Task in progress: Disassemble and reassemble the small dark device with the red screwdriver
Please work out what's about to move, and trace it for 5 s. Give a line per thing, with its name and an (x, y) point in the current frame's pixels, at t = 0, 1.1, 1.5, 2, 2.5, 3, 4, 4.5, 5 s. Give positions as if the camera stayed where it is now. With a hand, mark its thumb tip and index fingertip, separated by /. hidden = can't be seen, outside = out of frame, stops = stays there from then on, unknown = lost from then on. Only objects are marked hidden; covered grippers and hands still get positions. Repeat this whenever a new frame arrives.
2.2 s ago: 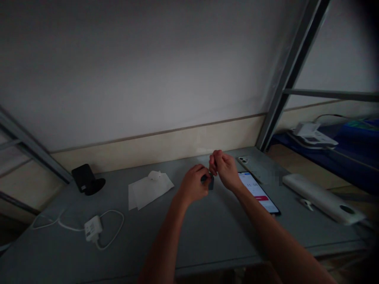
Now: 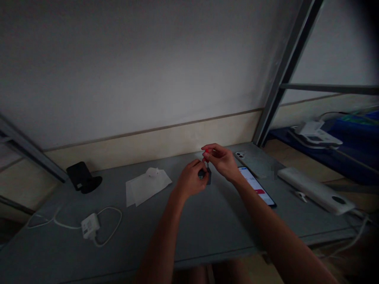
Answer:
red screwdriver: (207, 157) (209, 158) (208, 160) (205, 164) (207, 163) (207, 164) (212, 160) (200, 162) (196, 164)
small dark device: (205, 177) (205, 177) (201, 178) (198, 181) (195, 177) (199, 180) (198, 176) (196, 178) (197, 181)
left hand: (207, 174)/(207, 175) (206, 175)/(207, 174) (200, 169)/(204, 167) (197, 169)/(200, 170) (208, 188)/(211, 188) (194, 179)/(196, 181) (200, 184)/(198, 175) (184, 168)/(191, 172) (188, 173)/(193, 173)
right hand: (204, 154)/(203, 150) (205, 151)/(208, 151) (215, 150)/(215, 155) (210, 154)/(209, 156) (212, 154)/(211, 156) (213, 154)/(211, 156) (218, 151)/(217, 153) (205, 157)/(204, 154) (199, 159)/(197, 159)

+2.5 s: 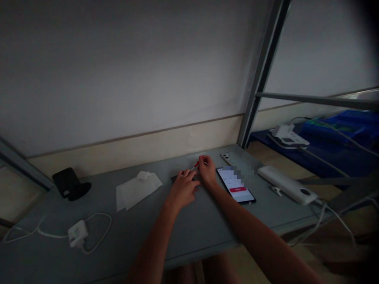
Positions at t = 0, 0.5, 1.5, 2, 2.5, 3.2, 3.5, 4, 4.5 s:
red screwdriver: (196, 166) (196, 166) (200, 163) (188, 164) (184, 167) (184, 167) (180, 165) (177, 161) (180, 162)
left hand: (197, 190)/(200, 189) (183, 182)/(186, 183) (189, 186)/(188, 177) (174, 172)/(181, 175) (178, 176)/(182, 176) stops
right hand: (200, 157)/(200, 159) (201, 158)/(200, 160) (205, 155)/(204, 156) (193, 160)/(192, 157) (187, 162)/(185, 162) (187, 163)/(184, 162) (180, 162)/(175, 161) stops

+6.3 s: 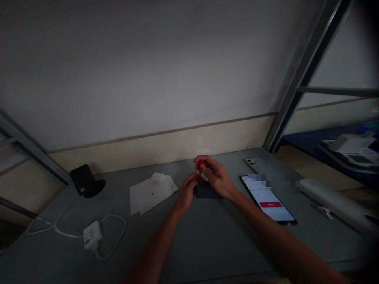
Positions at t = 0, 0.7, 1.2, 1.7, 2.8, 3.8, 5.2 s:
red screwdriver: (201, 165) (201, 167) (201, 166) (218, 162) (208, 176) (213, 159) (208, 162)
small dark device: (207, 191) (207, 191) (208, 191) (210, 189) (205, 194) (201, 183) (201, 183)
right hand: (201, 166)/(195, 165) (201, 165)/(195, 164) (201, 166)/(197, 167) (215, 153)/(210, 152) (202, 168)/(200, 166) (212, 158)/(210, 157) (209, 162)/(204, 159)

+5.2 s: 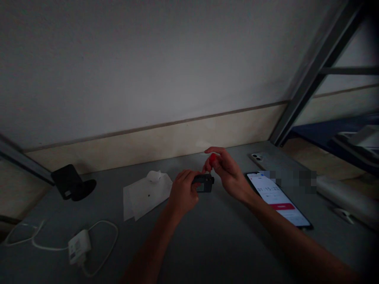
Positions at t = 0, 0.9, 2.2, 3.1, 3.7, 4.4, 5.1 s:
red screwdriver: (212, 161) (213, 164) (213, 167) (214, 164) (222, 157) stops
small dark device: (202, 184) (205, 184) (205, 184) (207, 182) (208, 184) (206, 187) (200, 194)
left hand: (196, 184)/(203, 177) (208, 183)/(211, 179) (207, 181)/(212, 177) (208, 182)/(212, 179) (206, 184)/(210, 183) (206, 181)/(207, 183) (201, 179)/(203, 182)
right hand: (213, 161)/(207, 158) (211, 165)/(204, 164) (212, 162)/(204, 161) (214, 163)/(206, 161) (224, 152)/(221, 148) (223, 150)/(219, 148) (224, 149)/(218, 147)

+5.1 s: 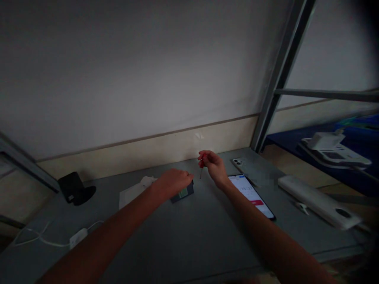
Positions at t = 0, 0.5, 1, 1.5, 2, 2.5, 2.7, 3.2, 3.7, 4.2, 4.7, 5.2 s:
red screwdriver: (203, 163) (203, 163) (203, 163) (203, 164) (203, 165) (200, 165) (203, 166) (202, 163) (199, 165) (197, 168) stops
small dark device: (182, 192) (182, 192) (182, 192) (182, 192) (182, 192) (180, 192) (191, 187) (196, 187) (192, 193) stops
left hand: (185, 182)/(187, 185) (189, 183)/(190, 184) (189, 183)/(188, 183) (171, 170)/(169, 174) (137, 203)/(137, 207) (174, 198)/(174, 185) (184, 183)/(187, 181) (194, 198)/(195, 185) (182, 184)/(187, 183) (193, 194)/(191, 187) stops
right hand: (203, 156)/(200, 154) (203, 156)/(200, 155) (203, 156)/(200, 155) (203, 156)/(200, 155) (201, 157)/(199, 156) (198, 161)/(194, 160) (201, 160)/(197, 159) (201, 156)/(199, 154) (198, 159)/(196, 155) (195, 163)/(193, 161) (195, 163)/(193, 161) (192, 168)/(194, 164)

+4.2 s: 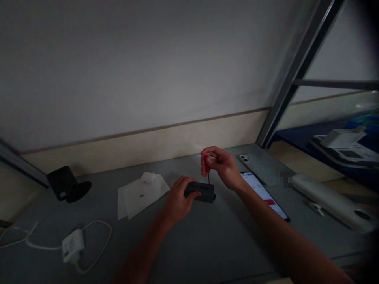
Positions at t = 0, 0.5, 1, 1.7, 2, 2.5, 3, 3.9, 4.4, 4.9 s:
small dark device: (200, 192) (200, 193) (198, 191) (194, 187) stops
left hand: (200, 192)/(197, 185) (200, 192)/(197, 185) (197, 191)/(194, 184) (192, 187)/(190, 180) (192, 188)/(190, 180) (193, 187)/(190, 180) (193, 188)/(190, 180) (193, 188)/(190, 181) (195, 184)/(195, 175) (204, 180)/(201, 185)

